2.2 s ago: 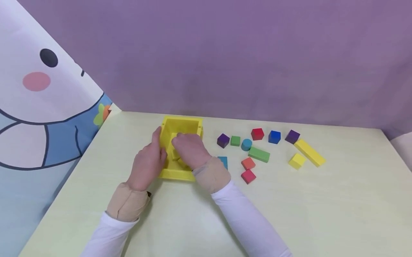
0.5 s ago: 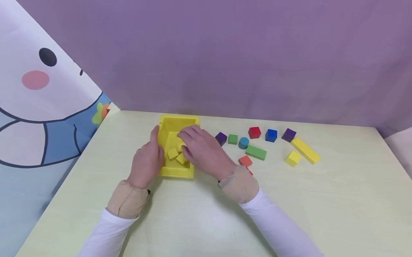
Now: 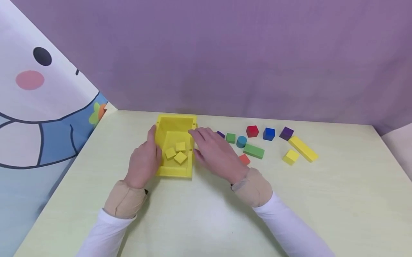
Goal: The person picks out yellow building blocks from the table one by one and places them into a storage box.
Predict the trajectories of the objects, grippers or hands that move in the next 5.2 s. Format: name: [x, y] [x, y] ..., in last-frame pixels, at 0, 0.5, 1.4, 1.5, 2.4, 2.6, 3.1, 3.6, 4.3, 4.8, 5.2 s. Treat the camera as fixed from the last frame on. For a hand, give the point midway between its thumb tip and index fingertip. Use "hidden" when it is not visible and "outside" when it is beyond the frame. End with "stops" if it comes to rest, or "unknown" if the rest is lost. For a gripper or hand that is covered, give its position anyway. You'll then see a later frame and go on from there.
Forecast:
yellow cube block: [290, 157] [290, 157] [290, 157] [290, 157] [290, 157] [291, 156] [289, 155] [288, 155] [283, 143] [275, 137] [258, 132]
right hand: [190, 142] [207, 146] [237, 150] [241, 151] [281, 154] [285, 155] [284, 158] [284, 157] [276, 146] [269, 140] [253, 135]

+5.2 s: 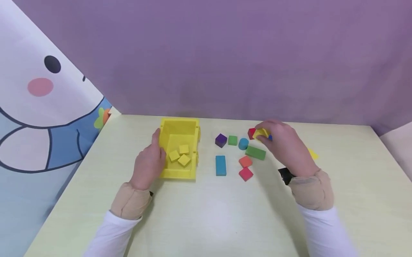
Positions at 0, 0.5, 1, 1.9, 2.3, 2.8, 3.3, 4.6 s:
yellow cube block: [261, 133] [243, 130] [230, 129] [208, 130] [199, 128] [194, 130] [188, 133] [180, 140]
right hand: [255, 136] [238, 133] [225, 132] [201, 133] [192, 133] [186, 134] [182, 136] [177, 139]

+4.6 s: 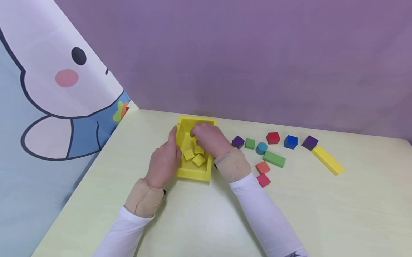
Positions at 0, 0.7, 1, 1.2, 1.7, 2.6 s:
right hand: [193, 139] [193, 140] [192, 140] [191, 136] [198, 134] [213, 136]

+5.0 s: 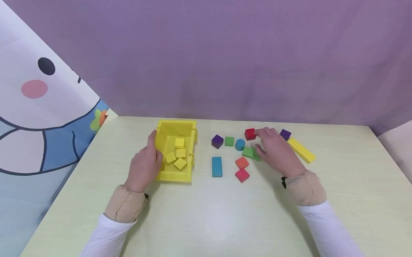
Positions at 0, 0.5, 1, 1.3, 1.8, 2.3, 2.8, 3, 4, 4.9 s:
long yellow block: [302, 151] [302, 151] [302, 151] [302, 151] [291, 145] [291, 146] [292, 145] [292, 145] [294, 142] [289, 137]
right hand: [254, 141] [268, 141] [277, 142] [281, 142] [288, 143] [290, 146] [291, 146] [292, 146] [292, 142] [286, 134]

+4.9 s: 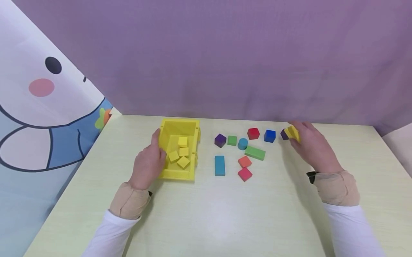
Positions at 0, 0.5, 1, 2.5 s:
long yellow block: [294, 134] [284, 133] [270, 134] [226, 128]
right hand: [289, 133] [278, 132] [263, 129] [220, 120]

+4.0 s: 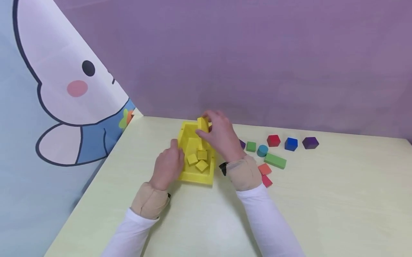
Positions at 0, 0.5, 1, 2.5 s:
long yellow block: [203, 133] [198, 135] [195, 137] [192, 147]
right hand: [197, 126] [192, 127] [191, 130] [197, 136]

